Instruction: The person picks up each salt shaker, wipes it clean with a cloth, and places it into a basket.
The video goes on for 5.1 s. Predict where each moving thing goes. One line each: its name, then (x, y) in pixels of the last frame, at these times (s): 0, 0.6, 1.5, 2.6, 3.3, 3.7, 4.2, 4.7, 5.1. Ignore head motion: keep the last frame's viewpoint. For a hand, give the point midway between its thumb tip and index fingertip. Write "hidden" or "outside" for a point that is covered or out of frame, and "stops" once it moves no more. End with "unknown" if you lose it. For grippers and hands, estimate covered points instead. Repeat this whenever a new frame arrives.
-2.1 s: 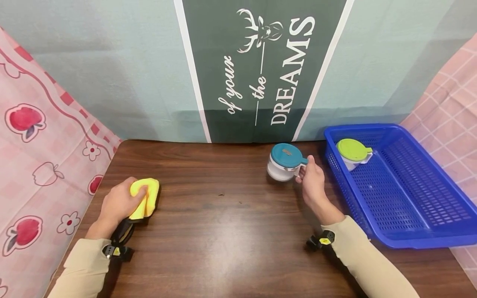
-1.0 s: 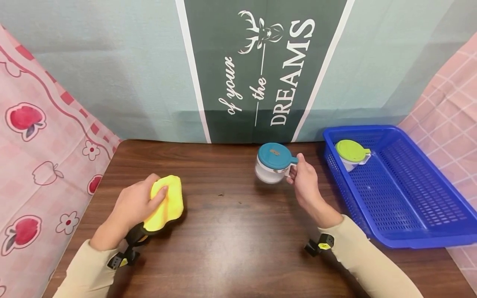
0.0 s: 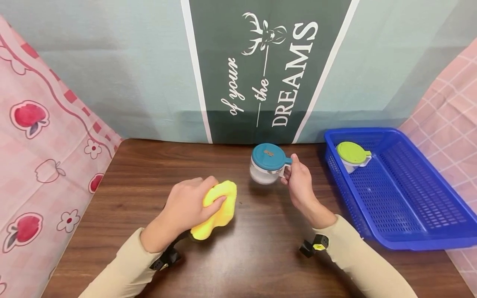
yellow cloth: (217, 209) (255, 204) (272, 191) (266, 192) (253, 190) (240, 180) (234, 177) (240, 183) (247, 187)
left hand: (222, 197) (262, 193) (278, 181) (268, 180) (250, 178) (237, 169) (231, 166) (237, 172) (243, 176)
right hand: (299, 163) (294, 165) (287, 167) (290, 170) (294, 169) stops

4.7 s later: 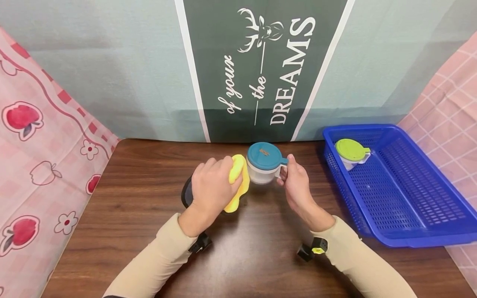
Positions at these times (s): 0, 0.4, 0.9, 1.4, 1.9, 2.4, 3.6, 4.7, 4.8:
yellow cloth: (238, 182) (245, 186) (256, 191) (270, 192) (270, 191) (266, 190) (250, 184) (238, 174) (238, 172)
left hand: (235, 171) (241, 176) (256, 180) (274, 180) (273, 179) (267, 179) (247, 172) (235, 160) (235, 160)

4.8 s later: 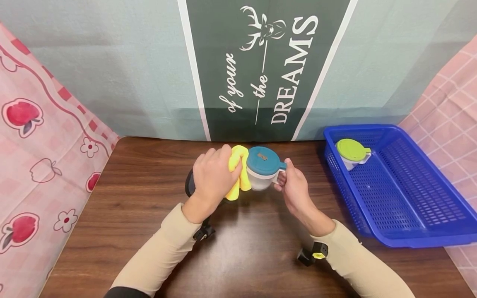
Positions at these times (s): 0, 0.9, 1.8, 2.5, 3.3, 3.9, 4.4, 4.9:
salt shaker with teal lid: (262, 168) (261, 171) (263, 169) (262, 173) (258, 181) (256, 186) (253, 191) (249, 197)
yellow cloth: (238, 171) (230, 163) (225, 170) (222, 180) (227, 185) (230, 180) (232, 175) (237, 172)
left hand: (236, 158) (227, 151) (222, 158) (228, 164) (238, 167) (242, 163) (250, 162) (257, 167)
right hand: (292, 169) (293, 168) (295, 167) (295, 169) (290, 173) (286, 175) (282, 178) (277, 182)

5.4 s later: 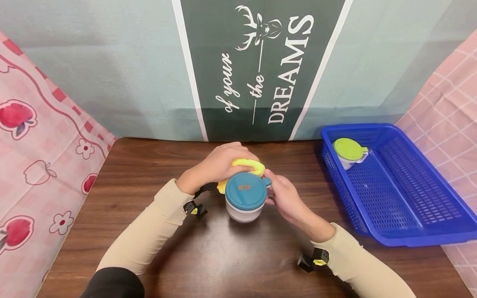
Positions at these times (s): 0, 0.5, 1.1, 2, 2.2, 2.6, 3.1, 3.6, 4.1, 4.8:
yellow cloth: (241, 168) (226, 171) (208, 186) (213, 186) (215, 183) (223, 177) (239, 169) (241, 169) (227, 172) (216, 179)
left hand: (262, 168) (245, 162) (226, 177) (231, 175) (233, 172) (242, 166) (260, 169) (260, 172) (248, 167) (234, 171)

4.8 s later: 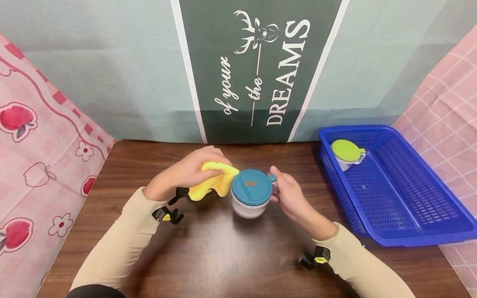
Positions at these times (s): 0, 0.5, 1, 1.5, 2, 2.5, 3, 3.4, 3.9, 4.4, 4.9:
salt shaker with teal lid: (251, 194) (252, 190) (251, 191) (252, 205) (253, 209) (252, 199) (248, 196) (248, 196) (248, 197) (250, 195) (250, 194)
yellow cloth: (215, 180) (211, 190) (214, 190) (234, 198) (240, 201) (237, 195) (232, 183) (230, 177) (226, 172) (223, 171) (219, 172)
left hand: (233, 172) (229, 180) (234, 181) (254, 192) (261, 193) (259, 183) (254, 171) (250, 165) (243, 163) (240, 161) (238, 161)

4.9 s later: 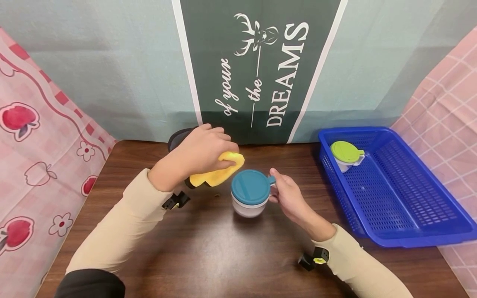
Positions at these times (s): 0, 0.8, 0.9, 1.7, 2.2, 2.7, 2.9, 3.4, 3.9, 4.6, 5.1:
salt shaker with teal lid: (250, 194) (251, 203) (250, 208) (251, 204) (247, 198) (247, 198) (248, 197) (248, 196) (248, 196) (249, 196) (250, 209)
yellow cloth: (219, 171) (237, 197) (240, 200) (239, 200) (233, 183) (227, 175) (225, 171) (222, 171) (221, 174) (230, 187) (240, 204)
left hand: (238, 161) (257, 187) (259, 189) (264, 188) (254, 172) (247, 164) (242, 162) (238, 160) (239, 163) (248, 176) (266, 191)

